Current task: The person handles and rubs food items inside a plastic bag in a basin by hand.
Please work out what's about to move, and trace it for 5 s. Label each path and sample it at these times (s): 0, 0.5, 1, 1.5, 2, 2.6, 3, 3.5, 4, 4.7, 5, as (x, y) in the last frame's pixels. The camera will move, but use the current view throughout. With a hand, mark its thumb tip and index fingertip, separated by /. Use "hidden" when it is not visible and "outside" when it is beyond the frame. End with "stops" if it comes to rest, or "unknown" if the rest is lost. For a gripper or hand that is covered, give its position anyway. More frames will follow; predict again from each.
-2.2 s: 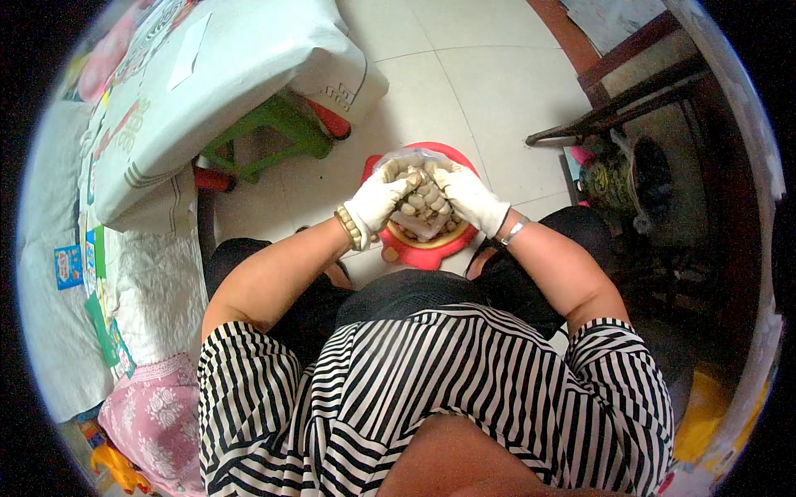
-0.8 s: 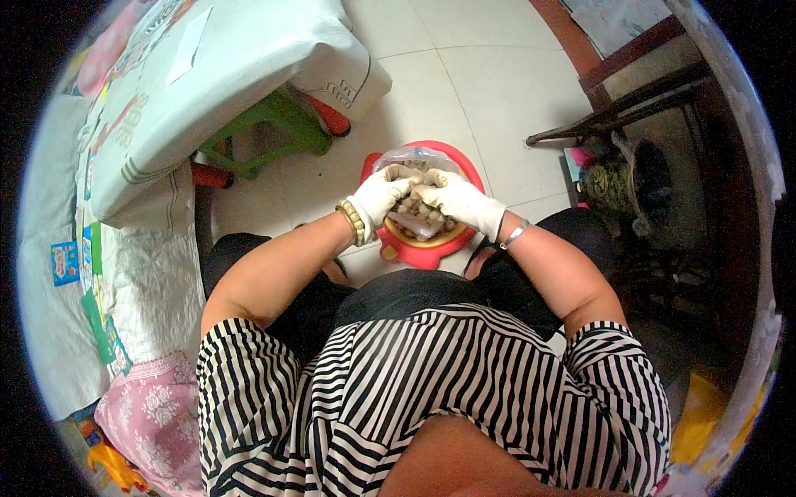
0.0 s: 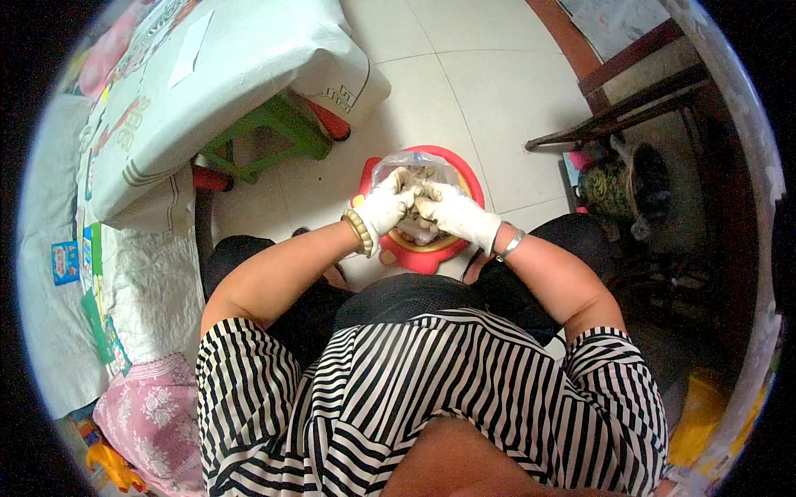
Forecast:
left hand: (421, 187)/(419, 189) (413, 170)/(419, 167) (413, 172)/(421, 168) (417, 182)/(422, 182) (419, 185)/(423, 188) (422, 185)/(423, 186) (420, 183)/(419, 189) (423, 183)/(423, 188) (404, 170)/(420, 179) (418, 197)/(426, 194) (412, 188)/(420, 186)
right hand: (417, 205)/(410, 203) (419, 194)/(412, 187) (420, 193)/(411, 183) (424, 200)/(422, 190) (419, 206)/(423, 198) (418, 208)/(419, 202) (418, 205)/(416, 199) (413, 206)/(412, 206) (415, 204)/(421, 195) (416, 213)/(424, 205) (419, 205)/(425, 194)

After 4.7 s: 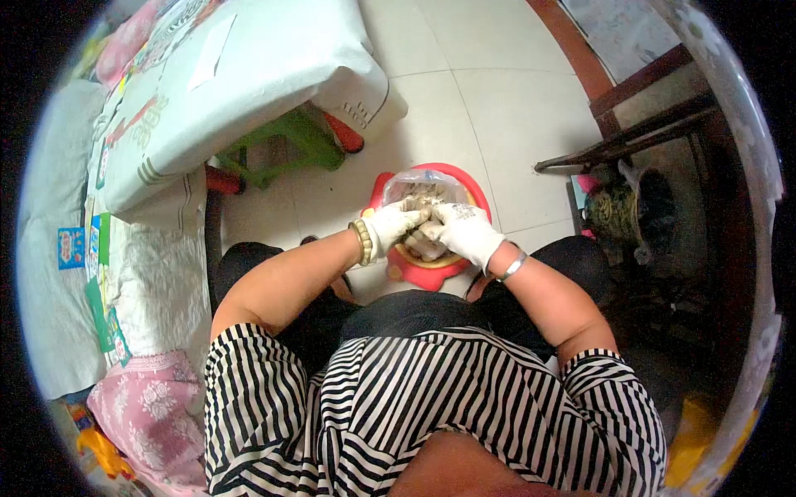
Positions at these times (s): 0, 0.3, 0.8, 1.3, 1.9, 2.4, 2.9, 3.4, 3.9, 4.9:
bunch of small beige food pieces: (425, 222) (422, 220) (427, 212) (430, 208) (431, 207) (432, 213) (430, 213) (425, 220) stops
left hand: (429, 213)/(436, 211) (423, 205)/(431, 204) (423, 206)/(425, 202) (423, 180)/(436, 187) (420, 195)/(429, 185) (431, 208)/(437, 204) (433, 197)/(440, 192) (432, 205)/(439, 208) (424, 197)/(431, 201) (425, 194)/(439, 204)
right hand: (426, 229)/(434, 222) (430, 221)/(436, 211) (443, 214)/(438, 208) (446, 205)/(443, 197) (445, 199)/(444, 183) (439, 198)/(437, 188) (432, 204)/(422, 183) (427, 220)/(418, 213) (425, 207)/(421, 208) (430, 208)/(426, 196)

